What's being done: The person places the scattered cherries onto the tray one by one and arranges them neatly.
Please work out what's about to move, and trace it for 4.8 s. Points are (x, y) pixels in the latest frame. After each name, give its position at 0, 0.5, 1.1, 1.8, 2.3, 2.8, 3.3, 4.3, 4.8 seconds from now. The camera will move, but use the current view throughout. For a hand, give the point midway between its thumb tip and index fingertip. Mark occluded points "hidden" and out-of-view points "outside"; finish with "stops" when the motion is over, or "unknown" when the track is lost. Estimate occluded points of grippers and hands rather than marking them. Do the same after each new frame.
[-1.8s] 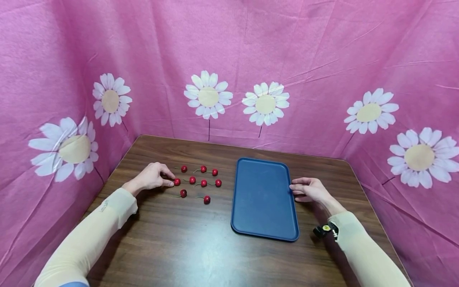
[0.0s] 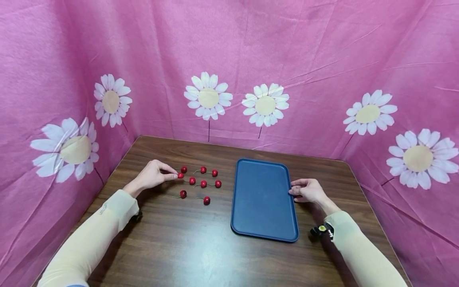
red cherry with stem: (181, 176) (188, 171) (198, 166) (218, 163) (234, 160) (246, 161) (262, 165) (277, 174) (276, 178)
left hand: (180, 177) (187, 172) (198, 167) (219, 163) (235, 161) (249, 161) (265, 166) (281, 174) (281, 178)

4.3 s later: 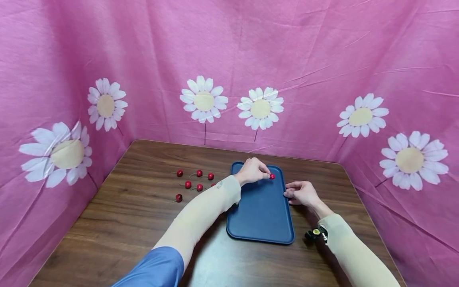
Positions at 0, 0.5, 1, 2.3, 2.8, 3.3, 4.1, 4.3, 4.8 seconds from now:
left hand: (277, 177) (277, 180) (275, 181) (274, 178) (273, 179) (267, 181) (249, 181) (245, 180) (234, 181)

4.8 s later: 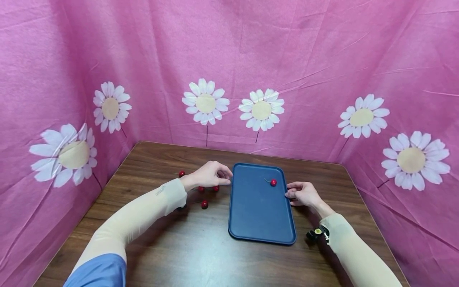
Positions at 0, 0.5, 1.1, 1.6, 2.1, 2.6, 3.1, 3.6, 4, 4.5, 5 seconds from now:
left hand: (235, 181) (222, 178) (202, 173) (186, 169) (179, 172) (180, 173) (182, 174) (184, 175) (184, 176) (186, 174) (189, 171)

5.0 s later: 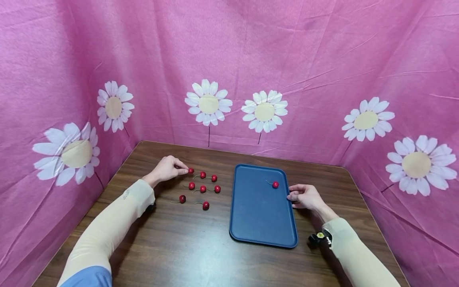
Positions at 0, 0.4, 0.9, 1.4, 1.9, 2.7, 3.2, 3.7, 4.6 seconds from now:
red cherry with stem: (191, 171) (198, 168) (206, 164) (219, 163) (226, 164) (245, 170) (255, 174) (259, 178) (261, 184)
left hand: (191, 172) (198, 169) (206, 166) (219, 165) (227, 165) (247, 171) (257, 175) (262, 179) (264, 184)

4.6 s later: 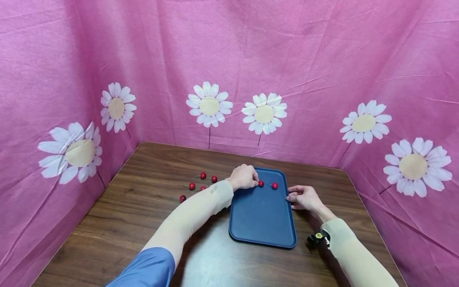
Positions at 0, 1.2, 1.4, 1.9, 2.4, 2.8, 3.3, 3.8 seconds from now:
left hand: (264, 184) (262, 185) (261, 184) (259, 178) (255, 174) (250, 174) (239, 175) (232, 176)

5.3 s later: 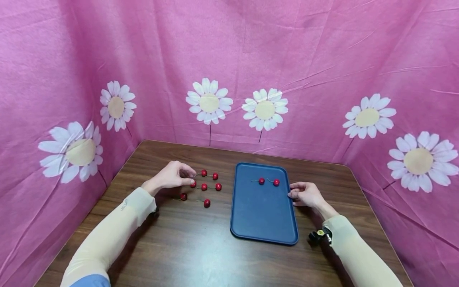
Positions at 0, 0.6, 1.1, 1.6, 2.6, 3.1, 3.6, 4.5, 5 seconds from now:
red cherry with stem: (194, 184) (194, 184) (193, 184) (193, 184) (208, 175) (219, 172) (232, 169) (245, 169) (248, 175)
left hand: (198, 180) (192, 186) (193, 186) (193, 185) (208, 178) (220, 173) (233, 170) (248, 171) (250, 175)

